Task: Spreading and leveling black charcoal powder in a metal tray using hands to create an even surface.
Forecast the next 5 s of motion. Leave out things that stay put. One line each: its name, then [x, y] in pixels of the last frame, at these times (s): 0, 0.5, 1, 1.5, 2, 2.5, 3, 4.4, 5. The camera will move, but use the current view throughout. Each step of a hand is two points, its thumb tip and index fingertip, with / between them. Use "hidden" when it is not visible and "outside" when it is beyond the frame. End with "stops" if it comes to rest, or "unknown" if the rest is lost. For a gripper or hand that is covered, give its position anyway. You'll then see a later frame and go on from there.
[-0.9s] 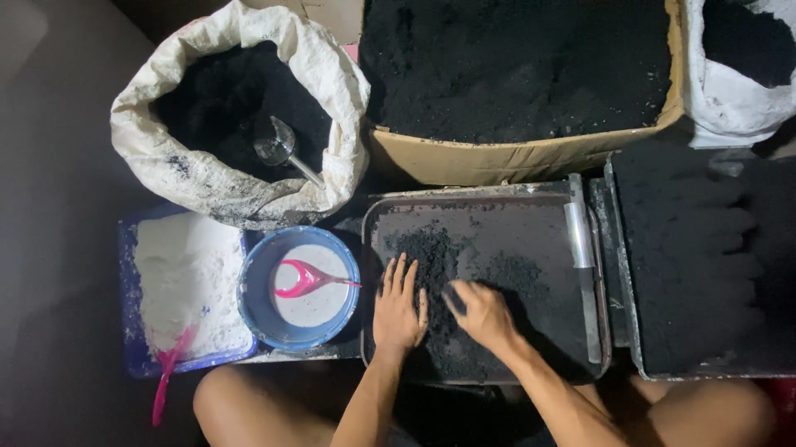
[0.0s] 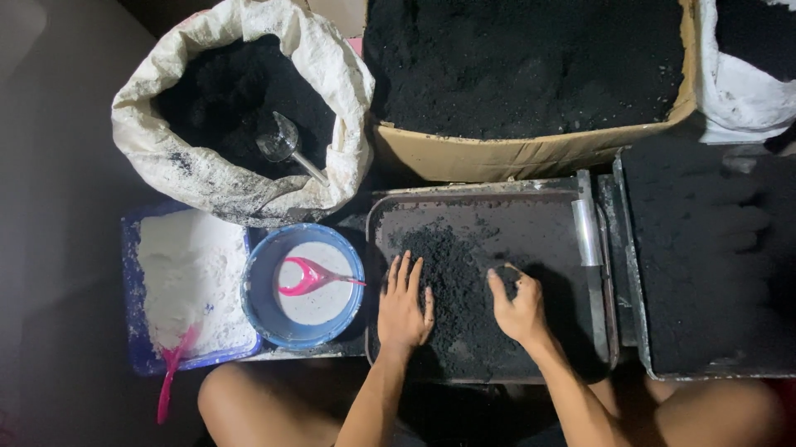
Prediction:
damp black charcoal powder mixture: [455, 293] [458, 294] [460, 295] [463, 296] [466, 297] [453, 302] [471, 309] stops
left hand: [426, 287]/[422, 257] [426, 288]/[421, 260] [427, 288]/[421, 259] [428, 288]/[422, 260] [428, 288]/[418, 257] [451, 309]/[424, 261] [469, 361]/[453, 292] [454, 313]/[444, 297] [437, 288]/[438, 280]
right hand: [490, 275]/[491, 289] [488, 273]/[493, 264] [500, 277]/[499, 267] [516, 260]/[512, 276] [510, 275]/[526, 247] [448, 322]/[447, 272] [475, 362]/[500, 293] [483, 303]/[497, 268] [494, 277]/[506, 259]

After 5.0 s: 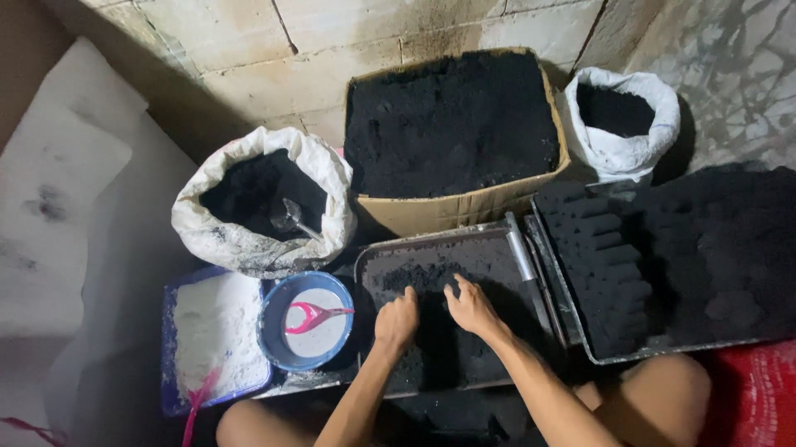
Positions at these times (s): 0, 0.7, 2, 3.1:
damp black charcoal powder mixture: [438, 320] [434, 318] [444, 315] [403, 314]
left hand: [408, 305]/[409, 300] [408, 314]/[402, 301] [407, 307]/[401, 308] [411, 344]/[377, 314]
right hand: [446, 287]/[456, 277] [458, 294]/[461, 290] [488, 316]/[503, 290] [391, 298]/[398, 275]

